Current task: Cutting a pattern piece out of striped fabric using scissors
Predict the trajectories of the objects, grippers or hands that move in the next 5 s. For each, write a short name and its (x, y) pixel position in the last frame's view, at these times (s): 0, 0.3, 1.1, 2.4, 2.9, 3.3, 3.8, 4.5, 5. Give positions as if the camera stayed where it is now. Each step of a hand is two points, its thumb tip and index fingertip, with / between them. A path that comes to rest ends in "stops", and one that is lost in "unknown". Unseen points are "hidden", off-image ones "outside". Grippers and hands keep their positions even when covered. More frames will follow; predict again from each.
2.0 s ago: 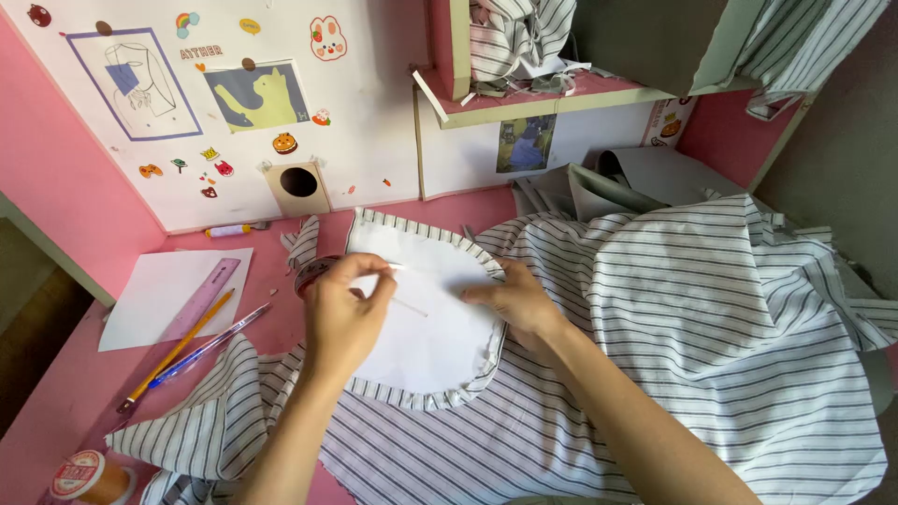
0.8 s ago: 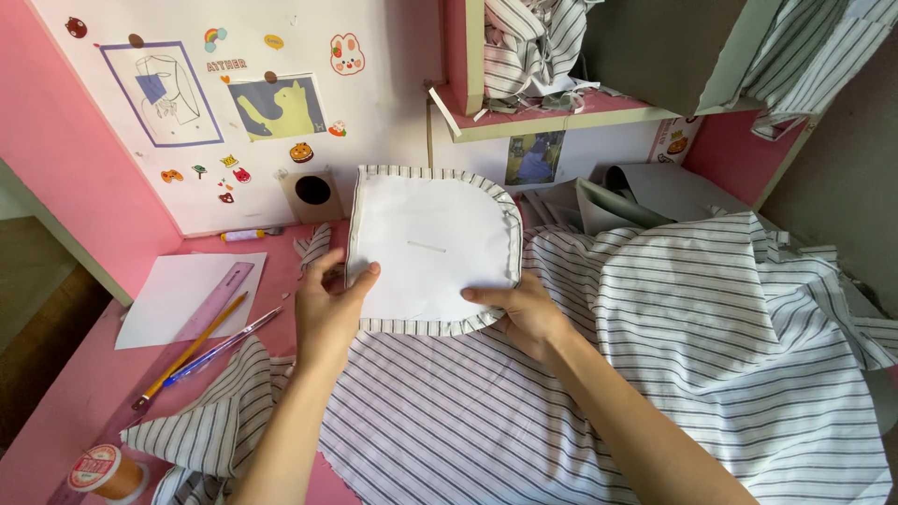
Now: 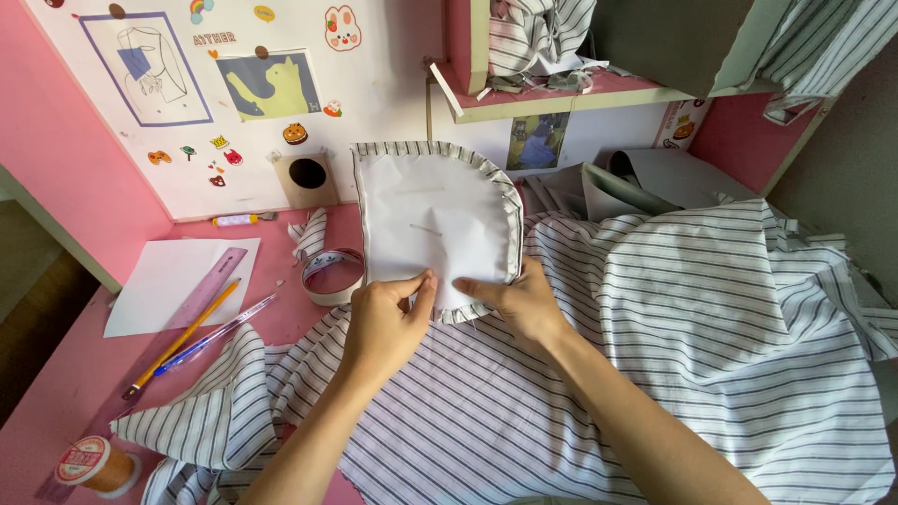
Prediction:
rounded striped fabric panel with white backing: (436, 231) (434, 233) (417, 248) (418, 246) (423, 229) (419, 229) (417, 231) (446, 248) (433, 257)
left hand: (432, 284)/(435, 274) (428, 285)/(430, 274) (371, 259)/(358, 274) (365, 255)/(334, 238) (441, 287)/(441, 281) (434, 289)/(436, 282) (432, 287)/(432, 280) (307, 253)/(310, 255) outside
right hand: (443, 293)/(457, 257) (445, 293)/(459, 262) (458, 277)/(469, 247) (460, 280)/(471, 250) (444, 275)/(458, 249) (429, 294)/(443, 261) (435, 295)/(445, 267) (475, 260)/(497, 245) (473, 270)/(478, 252)

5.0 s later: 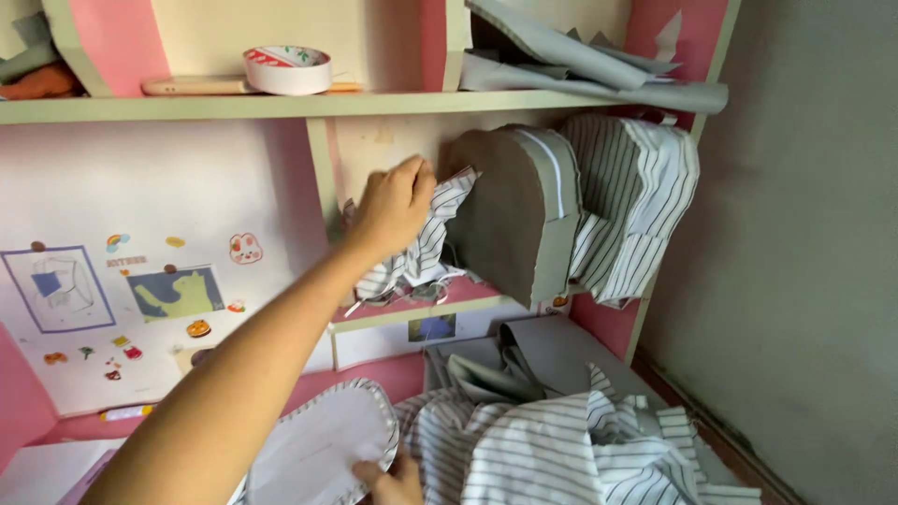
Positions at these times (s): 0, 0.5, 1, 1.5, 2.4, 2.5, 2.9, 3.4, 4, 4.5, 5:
rounded striped fabric panel with white backing: (320, 452) (316, 453) (300, 479) outside outside outside outside outside outside outside outside
large striped fabric sheet: (533, 467) (533, 467) (533, 467) (533, 467) outside outside outside stops
left hand: (424, 170)/(419, 194) (430, 168)/(404, 166) (256, 454)/(271, 423) outside outside outside outside outside outside outside outside
right hand: (358, 464)/(371, 439) (349, 463)/(370, 437) (342, 471)/(349, 442) (301, 467)/(298, 449) outside/(425, 475) outside/(420, 461) outside outside outside outside outside

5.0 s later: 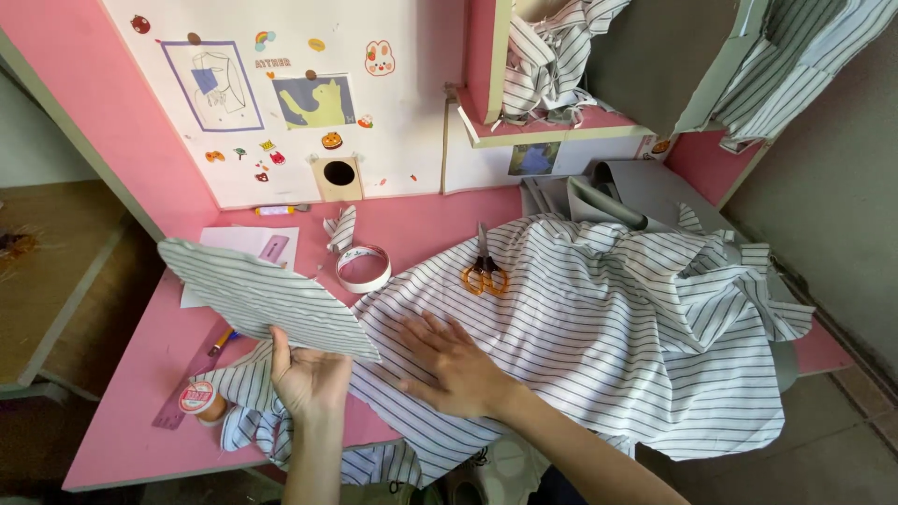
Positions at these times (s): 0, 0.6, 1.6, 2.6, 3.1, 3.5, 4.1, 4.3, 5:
rounded striped fabric panel with white backing: (268, 297) (251, 303) (249, 306) (358, 284) (336, 293) (342, 290) (445, 309) (444, 332) (430, 350)
left hand: (275, 323)/(290, 303) (261, 327)/(277, 306) (256, 328)/(271, 306) (332, 308)/(340, 298) (312, 312)/(318, 299) (311, 311)/(321, 296) (382, 329)/(375, 320) (376, 341)/(370, 328) (366, 338)/(362, 312)
right hand: (396, 395)/(396, 335) (386, 405)/(383, 348) (380, 434)/(373, 387) (467, 385)/(486, 331) (412, 298)/(409, 266) (480, 365)/(500, 317) (496, 360)/(499, 355) (498, 374)/(503, 353) (485, 387)/(523, 331)

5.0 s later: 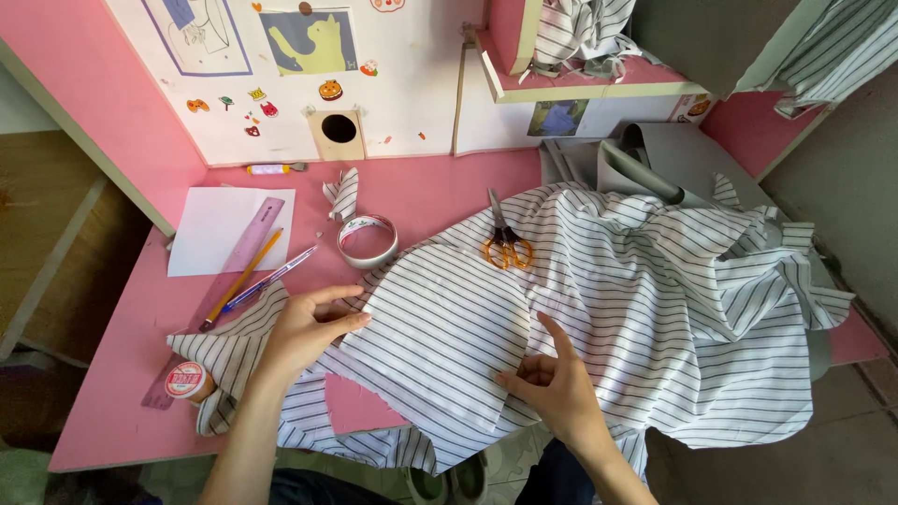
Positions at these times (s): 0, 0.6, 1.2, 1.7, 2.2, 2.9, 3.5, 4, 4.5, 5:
right hand: (499, 377)/(541, 315) (493, 383)/(541, 317) (485, 409)/(536, 321) (481, 419)/(527, 329) (480, 419)/(524, 332) (479, 418)/(493, 351) (477, 423)/(452, 404) (476, 423)/(452, 406) (460, 425)/(448, 411) (445, 438)/(434, 402)

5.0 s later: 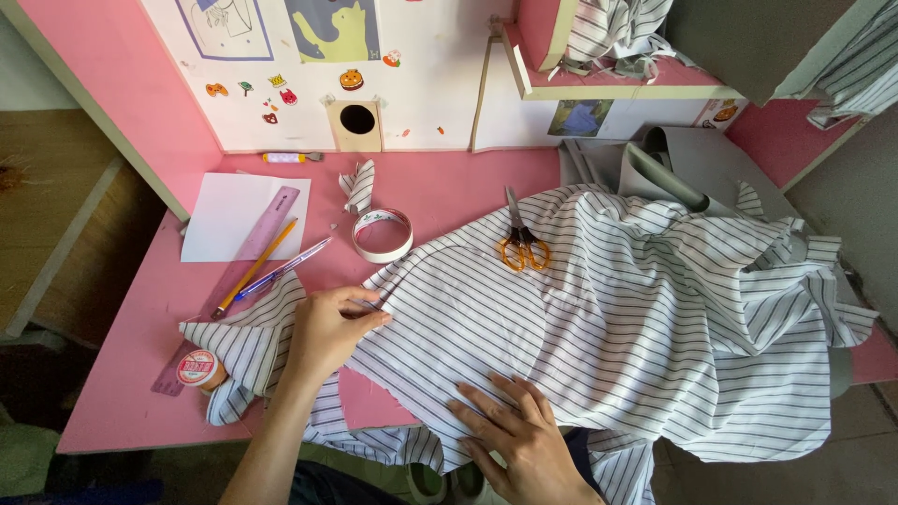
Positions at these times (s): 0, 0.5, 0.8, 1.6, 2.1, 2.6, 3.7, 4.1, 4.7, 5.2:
left hand: (392, 317)/(380, 300) (391, 318)/(379, 301) (390, 317)/(378, 300) (387, 319)/(376, 300) (388, 316)/(374, 305) (377, 337)/(377, 291) (373, 331)/(375, 294) (371, 328)/(373, 293) (365, 321)/(373, 294) (358, 331)/(361, 271)
right hand: (460, 439)/(450, 403) (449, 444)/(445, 400) (430, 456)/(437, 394) (400, 468)/(407, 380) (395, 468)/(398, 374) (404, 396)/(410, 351) (382, 416)/(390, 354) (378, 427)/(386, 352) (373, 429)/(378, 341) (377, 432)/(375, 344)

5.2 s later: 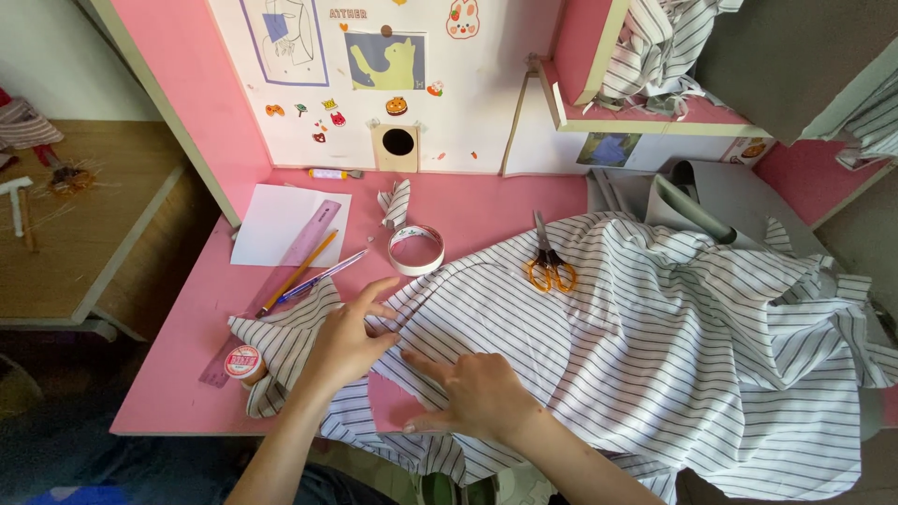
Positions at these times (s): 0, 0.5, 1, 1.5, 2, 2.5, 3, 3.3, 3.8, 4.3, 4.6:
rounded striped fabric panel with white backing: (478, 352) (478, 352) (478, 347) (502, 334) stops
large striped fabric sheet: (644, 346) (644, 346) (644, 346) (644, 346) (644, 346) (644, 346) (644, 346) (644, 346) (647, 333) (655, 326) (663, 325)
left hand: (394, 338)/(400, 282) (394, 332)/(398, 292) (391, 333)/(394, 293) (484, 333)/(492, 291) (503, 338)/(494, 293) (532, 308)/(520, 264) (527, 312)/(506, 263) (538, 294)/(534, 256) (499, 249)/(484, 255) (515, 253)/(503, 236) (475, 202)/(482, 202)
right hand: (408, 435)/(408, 352) (395, 453)/(388, 363) (420, 468)/(415, 380) (470, 377)/(484, 314) (513, 336)/(537, 288) (513, 340)/(534, 293) (526, 293)/(526, 262) (529, 290)/(529, 255) (521, 296)/(514, 262) (521, 298)/(507, 273) (524, 298)/(508, 274)

